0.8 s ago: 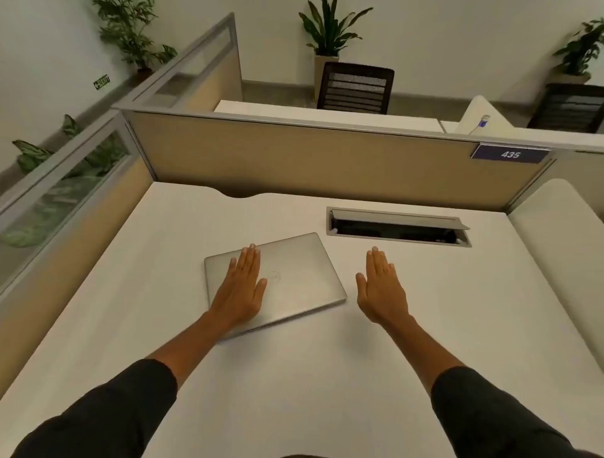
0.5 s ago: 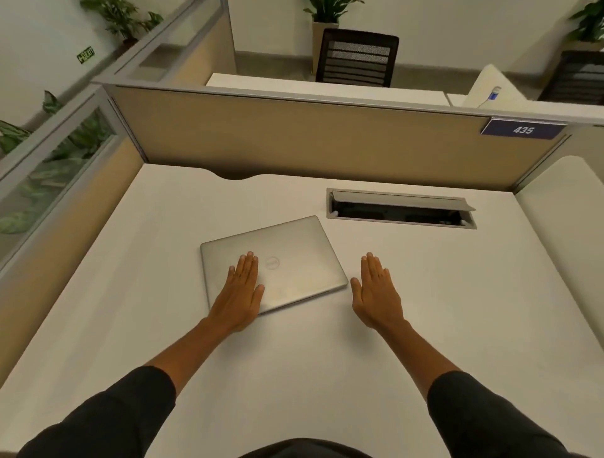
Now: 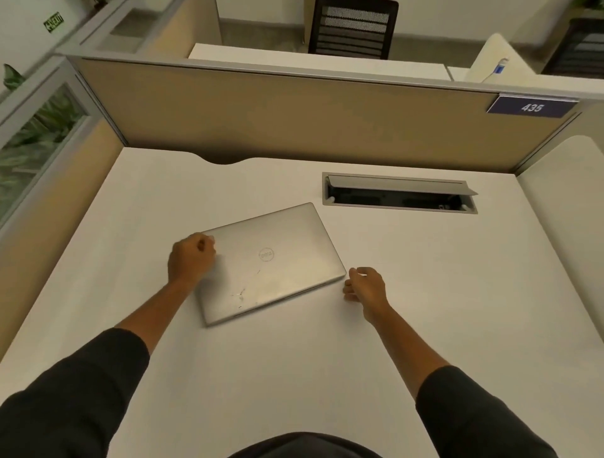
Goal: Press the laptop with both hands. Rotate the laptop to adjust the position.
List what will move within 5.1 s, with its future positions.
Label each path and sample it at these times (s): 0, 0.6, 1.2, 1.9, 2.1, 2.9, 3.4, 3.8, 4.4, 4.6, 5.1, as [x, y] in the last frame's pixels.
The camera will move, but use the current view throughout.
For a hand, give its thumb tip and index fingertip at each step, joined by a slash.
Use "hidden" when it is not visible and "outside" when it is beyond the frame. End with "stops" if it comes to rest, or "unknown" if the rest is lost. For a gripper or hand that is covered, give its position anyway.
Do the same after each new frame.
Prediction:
silver Dell laptop: [266, 255] [267, 253] [275, 257] [301, 267] [302, 267] [301, 267] [301, 267] [304, 265] [321, 269] stops
left hand: [207, 241]/[212, 249] [196, 233]/[201, 236] [198, 251]/[203, 255] [228, 303]/[236, 305] [229, 297]/[235, 310] [254, 255]/[256, 264] [255, 257]/[250, 269] [263, 270]/[261, 286] [295, 296]/[302, 305] [281, 285]/[282, 283] [258, 243]/[252, 244]
right hand: [354, 273]/[354, 273] [349, 279]/[348, 277] [357, 259]/[355, 259] [361, 231]/[360, 233] [360, 241]/[360, 238] [343, 300]/[357, 298] [340, 289]/[346, 288] [347, 266]/[352, 265] [353, 235]/[357, 247] [358, 251]/[359, 257] [391, 294]/[397, 298]

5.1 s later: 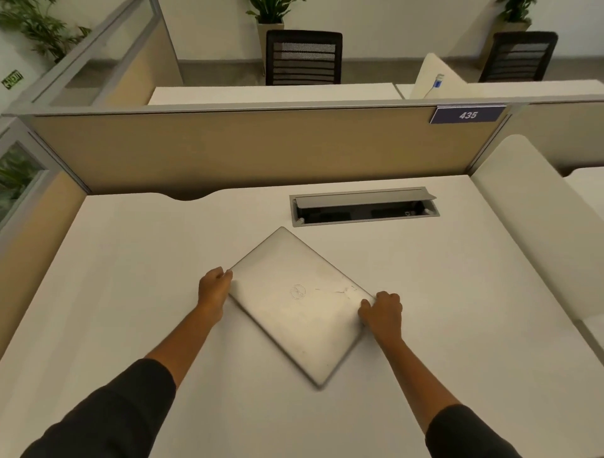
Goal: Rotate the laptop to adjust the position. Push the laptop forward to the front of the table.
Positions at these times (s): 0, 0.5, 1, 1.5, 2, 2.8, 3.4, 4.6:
silver Dell laptop: [297, 292] [297, 291] [299, 290] [301, 290] [303, 291] [303, 286] [305, 274] [305, 272]
left hand: [230, 276]/[222, 277] [246, 269]/[235, 262] [241, 277]/[232, 273] [239, 308]/[227, 303] [245, 301]/[244, 298] [241, 288]/[239, 287] [242, 282]/[248, 277] [240, 285]/[250, 270]
right hand: [367, 307]/[374, 310] [363, 314]/[370, 320] [370, 305]/[379, 304] [369, 280]/[373, 275] [369, 288]/[378, 289] [375, 293]/[382, 292] [374, 275]/[378, 274] [373, 275]/[378, 274]

